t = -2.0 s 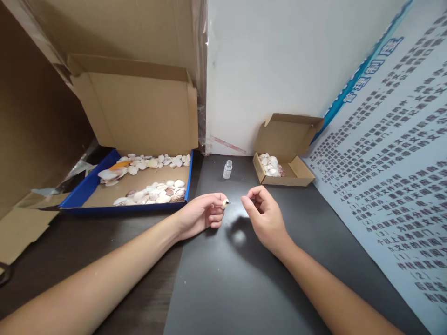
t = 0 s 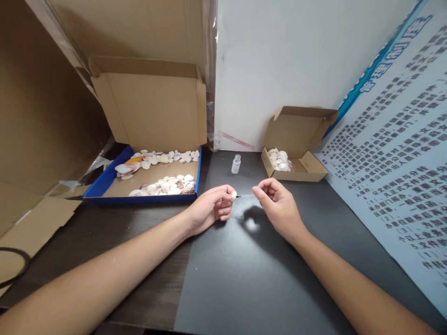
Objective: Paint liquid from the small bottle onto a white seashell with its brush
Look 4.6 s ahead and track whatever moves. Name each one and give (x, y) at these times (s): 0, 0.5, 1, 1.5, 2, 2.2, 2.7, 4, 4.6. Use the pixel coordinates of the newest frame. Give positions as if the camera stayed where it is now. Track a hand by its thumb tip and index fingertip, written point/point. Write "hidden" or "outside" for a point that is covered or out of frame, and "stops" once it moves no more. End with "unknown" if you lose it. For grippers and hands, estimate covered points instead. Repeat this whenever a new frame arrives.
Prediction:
right hand: (252, 187)/(259, 194) (257, 185)/(258, 190) (254, 190)/(258, 193) (255, 192)/(260, 195) (254, 192)/(258, 197) (256, 190)/(260, 196) (253, 195)/(257, 200) (258, 191)/(259, 194) (251, 189)/(249, 192)

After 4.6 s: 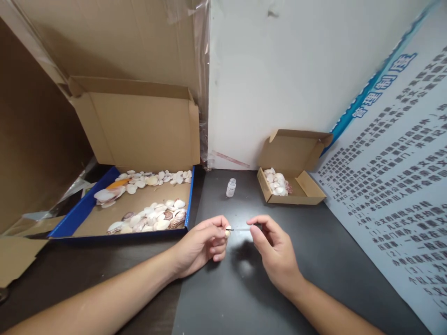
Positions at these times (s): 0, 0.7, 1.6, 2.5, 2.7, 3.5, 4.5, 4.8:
small white seashell: (228, 231) (228, 236) (233, 248) (237, 253) stops
black bottle cap with brush: (253, 229) (257, 240) (265, 254) (267, 257) (265, 248) (268, 256) (266, 252) (265, 251)
left hand: (229, 233)/(223, 232) (230, 238)/(225, 238) (238, 248)/(229, 252) (243, 252)/(232, 255) (242, 251)/(231, 255) stops
right hand: (249, 226)/(246, 228) (251, 242)/(250, 240) (261, 246)/(268, 257) (257, 244)/(265, 257) (254, 248)/(263, 249) (259, 250)/(266, 253) stops

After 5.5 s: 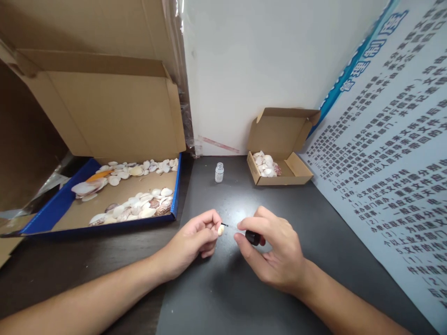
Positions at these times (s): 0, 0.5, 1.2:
small white seashell: (221, 230) (220, 225) (231, 238)
black bottle cap with brush: (250, 236) (247, 213) (233, 212)
left hand: (222, 231)/(217, 235) (224, 230)/(218, 232) (236, 250)/(229, 247)
right hand: (241, 233)/(237, 233) (238, 212)/(233, 209) (233, 218)/(232, 211)

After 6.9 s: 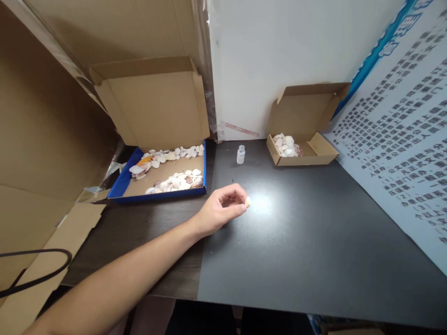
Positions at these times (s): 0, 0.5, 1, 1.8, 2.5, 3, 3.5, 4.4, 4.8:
small white seashell: (248, 201) (244, 196) (245, 200) (237, 185) (237, 187) stops
black bottle cap with brush: (235, 189) (232, 186) (250, 201) (267, 185) stops
left hand: (252, 208)/(244, 206) (246, 201)/(242, 202) (244, 205)/(239, 207) (240, 186)/(236, 189) stops

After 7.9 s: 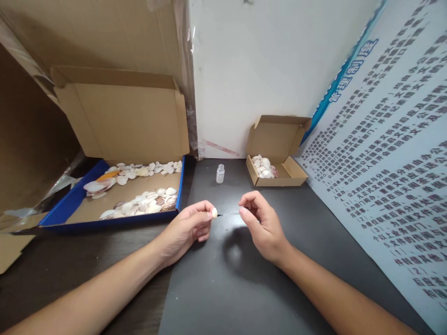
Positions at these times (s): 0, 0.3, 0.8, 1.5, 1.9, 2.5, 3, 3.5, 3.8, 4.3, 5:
black bottle cap with brush: (243, 211) (241, 214) (244, 213) (241, 212) (234, 207) (242, 205) (239, 205) (243, 203) (240, 176) (231, 157) (227, 159)
left hand: (218, 214)/(213, 217) (218, 215)/(212, 219) (218, 214)/(212, 219) (221, 214)/(214, 218) (214, 207)/(207, 211) (218, 209)/(210, 213) (218, 210)/(210, 214) (218, 215)/(209, 217) (223, 223)/(213, 225) (218, 221)/(210, 221) (218, 222)/(210, 223)
right hand: (239, 210)/(240, 209) (235, 215)/(239, 210) (241, 209)/(240, 207) (239, 208)/(238, 210) (232, 215)/(233, 204) (239, 208)/(240, 203) (236, 211)/(239, 205) (243, 204)/(242, 200) (239, 179)/(239, 173) (230, 161)/(228, 157) (223, 163)/(222, 161)

